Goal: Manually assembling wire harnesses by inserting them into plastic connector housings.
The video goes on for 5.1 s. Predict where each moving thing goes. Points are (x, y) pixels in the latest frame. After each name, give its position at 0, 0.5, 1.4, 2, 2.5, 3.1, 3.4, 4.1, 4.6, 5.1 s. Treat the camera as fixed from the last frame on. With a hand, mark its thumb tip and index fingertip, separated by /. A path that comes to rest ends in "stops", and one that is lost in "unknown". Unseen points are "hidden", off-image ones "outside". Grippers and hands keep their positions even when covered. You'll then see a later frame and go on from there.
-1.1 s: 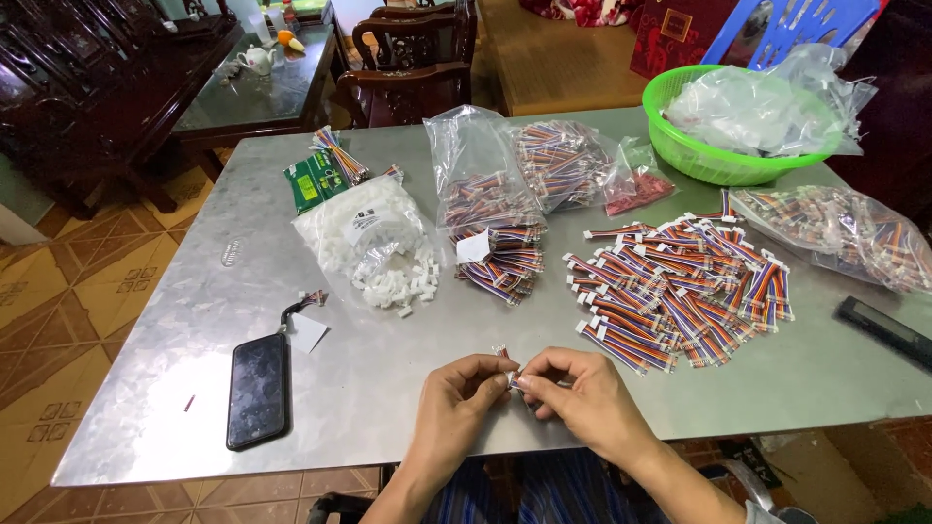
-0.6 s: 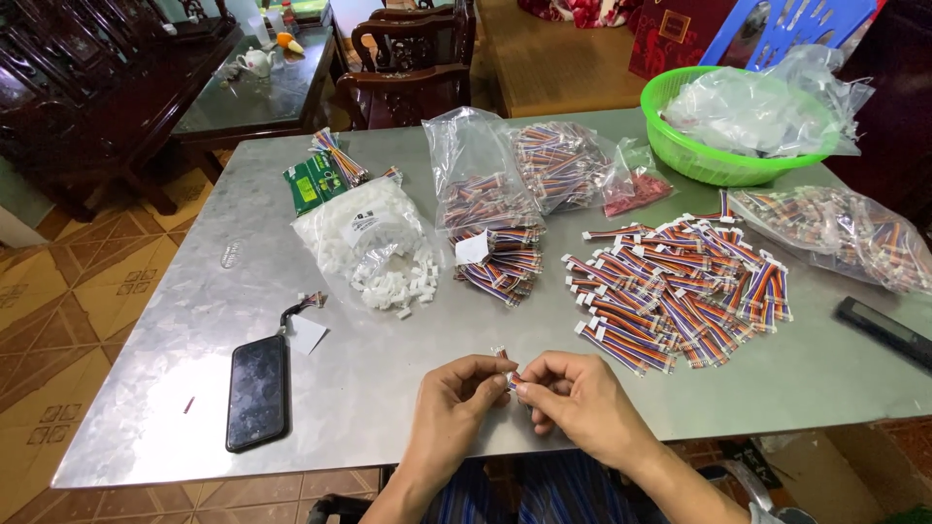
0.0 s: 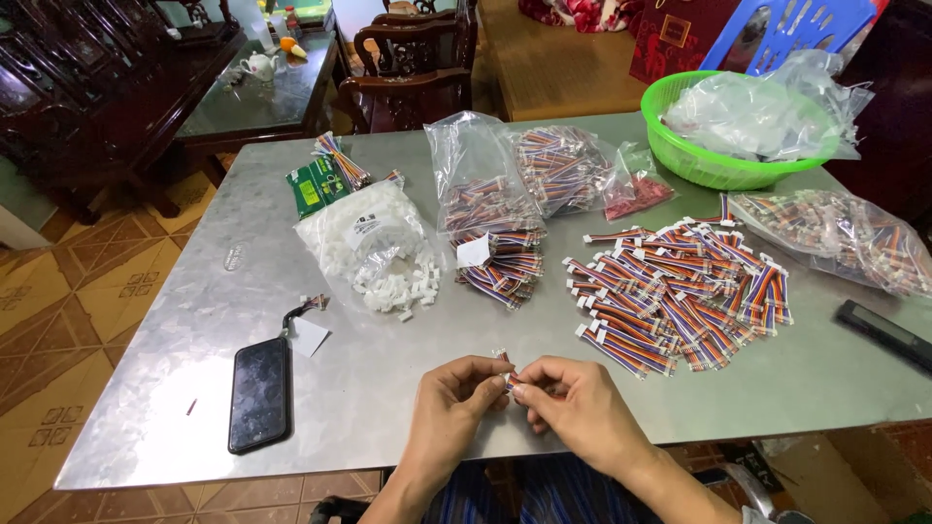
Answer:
multicolored wire harness with white connector: (515, 386) (517, 383) (520, 385) (599, 338) (610, 349) stops
multicolored ribbon wire harness: (502, 358) (502, 358) (502, 358) (494, 358) (492, 349) (520, 373) (530, 397) (535, 426) (521, 385) (538, 372)
left hand: (504, 378)/(512, 372) (510, 372)/(515, 392) (505, 372)/(512, 392) (494, 395)/(499, 387) (493, 380)/(493, 378) (524, 405)/(517, 424) (534, 428)/(531, 446) (529, 394)/(519, 400) (515, 370)/(504, 387) (412, 318)/(411, 314)
right hand: (514, 391)/(514, 397) (516, 386)/(516, 401) (513, 388)/(515, 402) (585, 346)/(588, 319) (516, 382)/(514, 368) (512, 391)/(514, 392) (518, 384)/(520, 390) (519, 409)/(528, 423) (514, 384)/(511, 394) (531, 374)/(533, 385)

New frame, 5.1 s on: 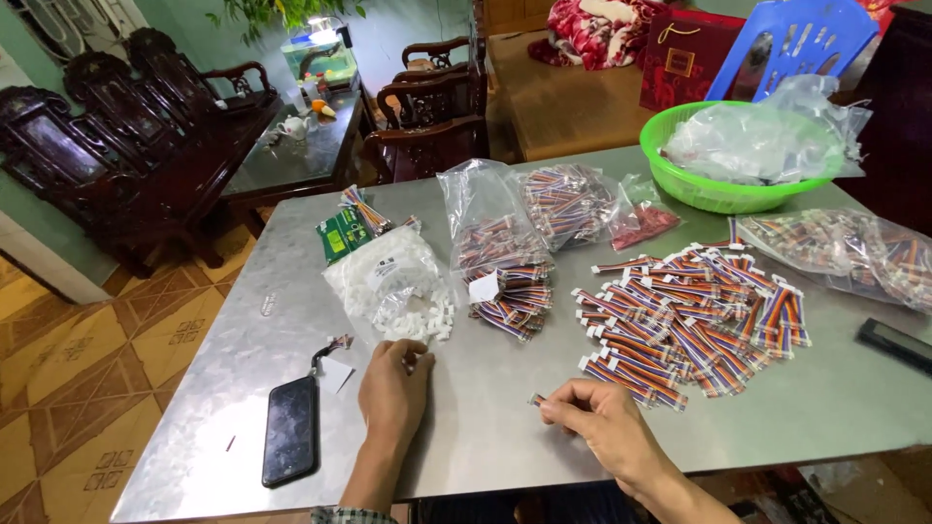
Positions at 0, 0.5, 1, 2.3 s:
multicolored ribbon wire harness: (549, 405) (540, 411) (536, 416) (541, 426)
left hand: (427, 355)/(427, 352) (519, 414)/(521, 414) (513, 403)/(522, 391) (520, 422)/(531, 412)
right hand: (542, 406)/(544, 418) (535, 409)/(530, 418) (535, 417)/(529, 426) (537, 426)/(542, 443)

